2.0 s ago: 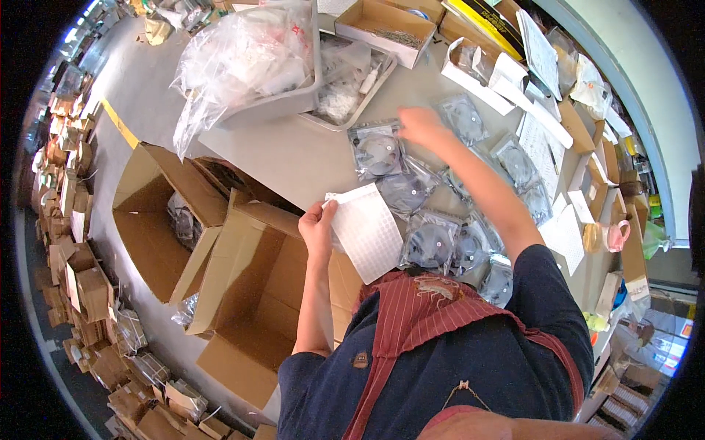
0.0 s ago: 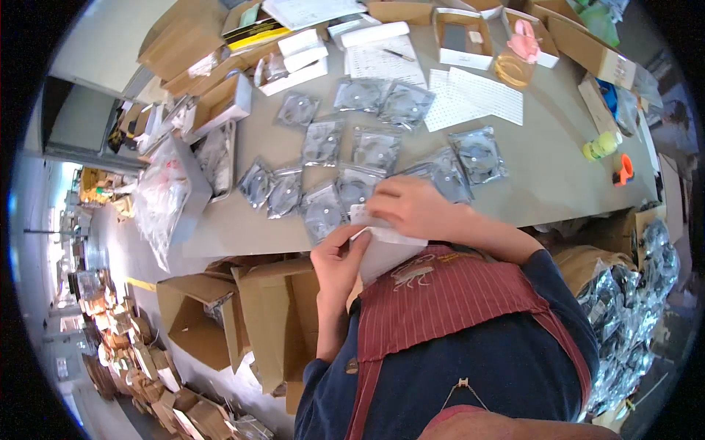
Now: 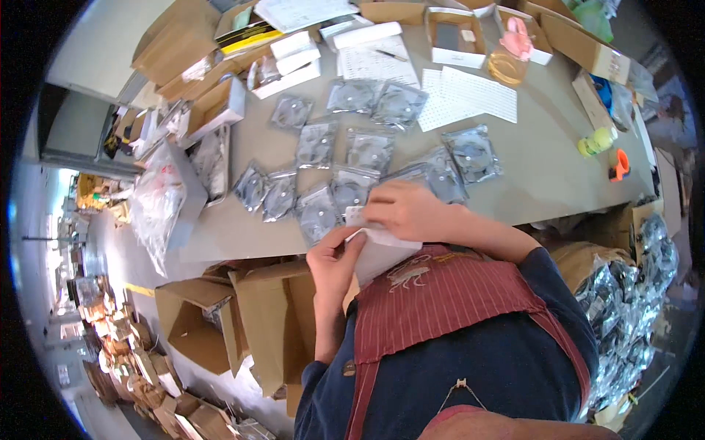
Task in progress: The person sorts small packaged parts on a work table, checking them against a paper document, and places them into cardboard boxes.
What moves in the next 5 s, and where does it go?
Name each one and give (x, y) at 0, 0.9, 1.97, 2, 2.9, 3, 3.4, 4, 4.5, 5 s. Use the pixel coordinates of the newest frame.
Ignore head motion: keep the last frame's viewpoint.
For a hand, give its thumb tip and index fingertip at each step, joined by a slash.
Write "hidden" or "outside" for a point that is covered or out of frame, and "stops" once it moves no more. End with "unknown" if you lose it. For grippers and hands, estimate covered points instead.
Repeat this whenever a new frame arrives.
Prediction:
white sticker sheet: (381, 251) (364, 238) (349, 243) (348, 242) (371, 238) (373, 240) (371, 246) (304, 258) (309, 259) (330, 241)
silver bag with disc part: (471, 154) (467, 150) (484, 141) stops
silver bag with disc part: (444, 176) (444, 176) (436, 174) (438, 173) (447, 157) stops
silver bag with disc part: (412, 178) (412, 178) (412, 178) (412, 178) (412, 178) (412, 178) (412, 178) (386, 215) (431, 208) (427, 204)
left hand: (360, 237)/(358, 230) (340, 234)/(338, 227) (327, 243)/(326, 236) (328, 242)/(326, 236) (360, 240)/(358, 234) (362, 241)/(360, 233) (361, 242)/(359, 234) (275, 253)/(273, 248) (275, 256)/(274, 251) (305, 242)/(304, 235)
right hand: (378, 219)/(374, 210) (473, 153)/(476, 149) (444, 187)/(442, 180) (447, 184)/(445, 177) (373, 223)/(371, 210) (368, 224)/(364, 210) (362, 225)/(359, 217) (390, 211)/(393, 205) (425, 194)/(428, 184) (365, 153)/(363, 148)

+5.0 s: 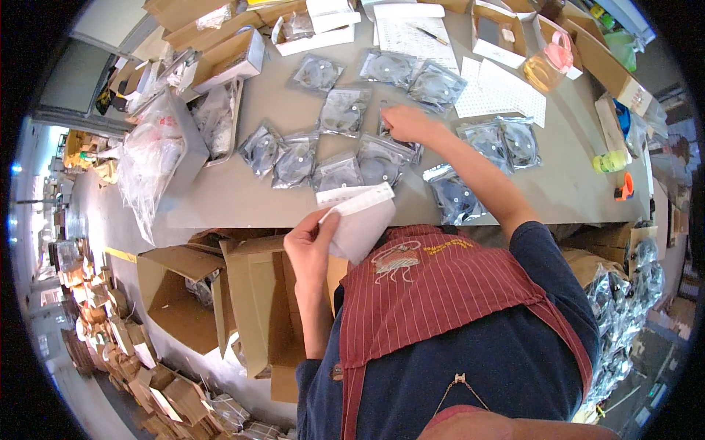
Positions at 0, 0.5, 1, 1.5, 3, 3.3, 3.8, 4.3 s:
white sticker sheet: (359, 218) (362, 201) (380, 200) (377, 195) (340, 193) (336, 192) (350, 179) (354, 188)
left hand: (331, 216)/(329, 208) (338, 210)/(337, 203) (351, 207)/(349, 195) (349, 200)/(348, 188) (310, 192)/(306, 186) (304, 193)/(301, 188) (325, 185)/(321, 174) (331, 191)/(329, 179)
right hand: (394, 129)/(392, 123) (381, 189)/(362, 166) (388, 175)/(385, 169) (386, 173)/(390, 170) (402, 71)/(397, 69) (393, 66)/(391, 61) (353, 136)/(353, 125) (356, 163)/(353, 153)

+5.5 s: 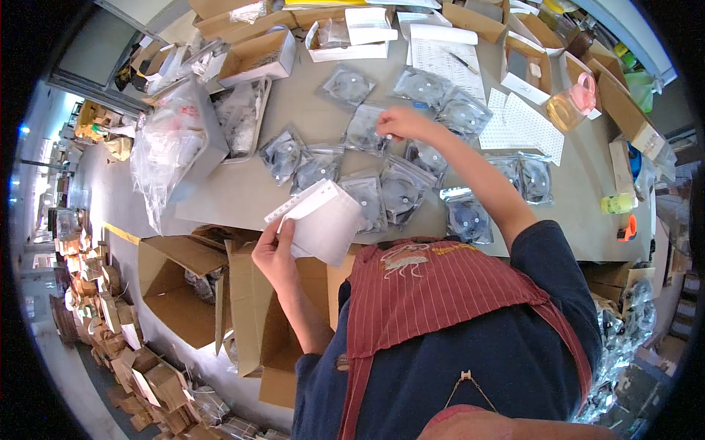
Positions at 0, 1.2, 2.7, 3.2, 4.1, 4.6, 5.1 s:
white sticker sheet: (321, 222) (344, 257) (317, 266) (313, 259) (310, 254) (309, 246) (312, 227)
left hand: (288, 222)/(283, 214) (317, 254)/(314, 246) (291, 258)/(290, 253) (291, 254)/(288, 247) (284, 245)/(285, 238) (282, 235)/(284, 230) (281, 214)/(283, 209)
right hand: (379, 133)/(383, 135) (385, 189)/(385, 179) (317, 172)/(315, 169) (292, 219)/(291, 211) (280, 164)/(283, 162) (320, 112)/(319, 106) (366, 81)/(366, 75)

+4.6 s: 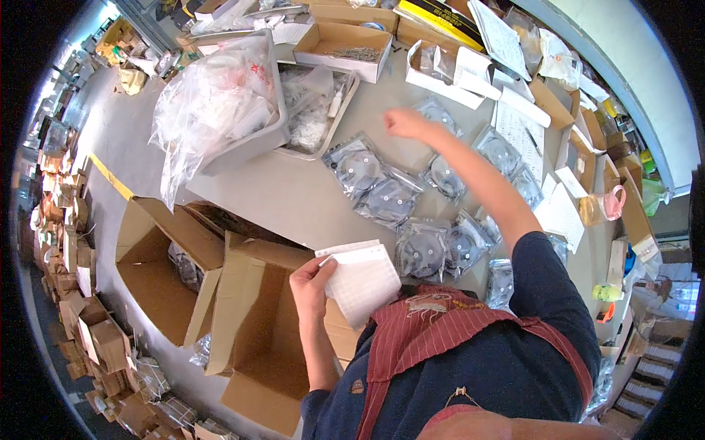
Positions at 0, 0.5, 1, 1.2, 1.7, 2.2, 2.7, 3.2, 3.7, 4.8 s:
white sticker sheet: (360, 280) (371, 263) (340, 289) (356, 306) (390, 322) (394, 331) (402, 344) (423, 349) (408, 339) (358, 358)
silver bag with disc part: (559, 247) (559, 247) (559, 247) (559, 247) (544, 252) (546, 256) (559, 257) (527, 263) (541, 253) (497, 247)
silver bag with disc part: (537, 255) (537, 255) (537, 255) (537, 255) (537, 255) (537, 255) (537, 255) (537, 255) (520, 252) (475, 249)
left hand: (333, 263)/(332, 255) (340, 240)/(339, 234) (299, 277)/(297, 268) (313, 292)/(312, 283) (357, 323)/(352, 309) (368, 351)/(361, 340) (381, 365)/(374, 355) (398, 371)/(390, 360) (384, 357)/(375, 345) (330, 380)/(321, 370)
right hand: (390, 135)/(390, 129) (439, 120)/(441, 113) (528, 204)/(529, 207) (557, 230)/(557, 231) (542, 262)/(554, 258) (546, 262)/(556, 251) (566, 253)/(558, 252) (531, 254)/(526, 253) (555, 243)/(544, 240) (508, 231)/(498, 223)

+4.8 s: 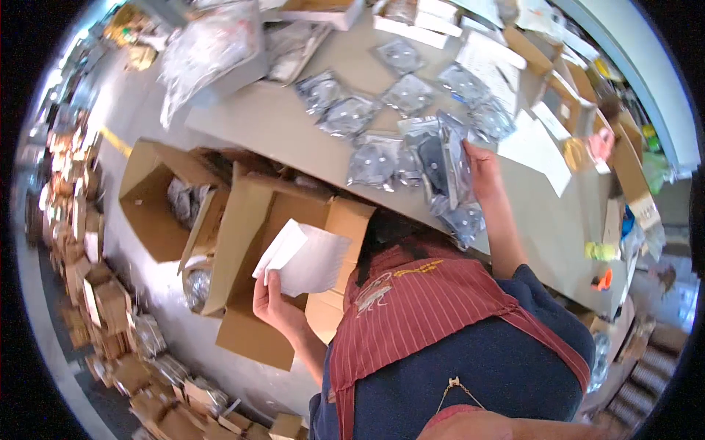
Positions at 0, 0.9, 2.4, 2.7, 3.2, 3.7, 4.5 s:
white sticker sheet: (303, 258) (258, 307) (282, 228) (290, 248) (286, 281) (276, 259) (266, 307)
silver bag with disc part: (454, 159) (186, 226) hidden hidden hidden hidden hidden
silver bag with disc part: (425, 154) (204, 250) hidden hidden hidden hidden hidden
silver bag with disc part: (463, 220) hidden (451, 219) (441, 184) (436, 173) (386, 162) hidden
silver bag with disc part: (405, 165) (405, 165) (405, 165) (405, 165) (420, 162) (383, 163) hidden
left hand: (271, 275)/(267, 267) (246, 327)/(244, 324) (248, 234)/(244, 229) (245, 253)/(245, 249) (249, 295)/(249, 289) (243, 280)/(241, 277) (246, 336)/(247, 333)
right hand: (467, 145)/(457, 139) (222, 185)/(209, 194) (450, 234)/(470, 196) (442, 200)/(436, 152) (441, 178)/(440, 160) (393, 166)/(387, 145) (199, 148)/(200, 109)

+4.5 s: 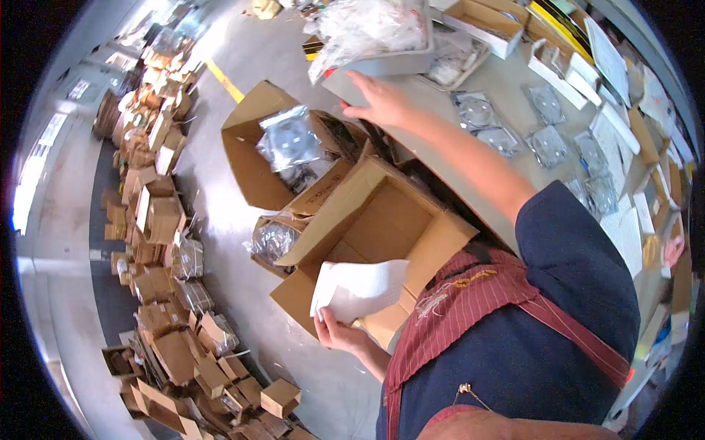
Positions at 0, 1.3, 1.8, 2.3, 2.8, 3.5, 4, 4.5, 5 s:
white sticker sheet: (356, 289) (368, 279) (359, 299) (355, 305) (362, 300) (363, 295) (365, 306) (365, 299) (391, 258)
silver bag with disc part: (499, 141) (426, 141) (425, 127) (429, 119) (426, 119) (426, 123) (388, 193) hidden hidden
silver bag with disc part: (474, 111) (426, 128) (422, 123) (425, 115) (423, 115) (423, 120) (385, 190) hidden hidden
silver bag with disc part: (548, 146) (548, 146) (548, 146) (548, 146) (548, 146) (548, 146) (548, 146) (548, 146) (534, 158)
left hand: (323, 310)/(325, 307) (331, 298)/(332, 293) (333, 318)/(331, 315) (332, 326)/(330, 323) (334, 322)/(332, 317) (336, 317)/(335, 312) (339, 324)/(336, 319) (332, 317)/(330, 313) (353, 262)/(349, 254)
right hand: (351, 114)/(360, 75) (431, 137)/(435, 121) (426, 121)/(430, 104) (431, 116)/(452, 92) (431, 116)/(447, 91) (428, 118)/(435, 106) (392, 171)/(389, 170) (396, 174)/(392, 168) (529, 158)/(541, 140)

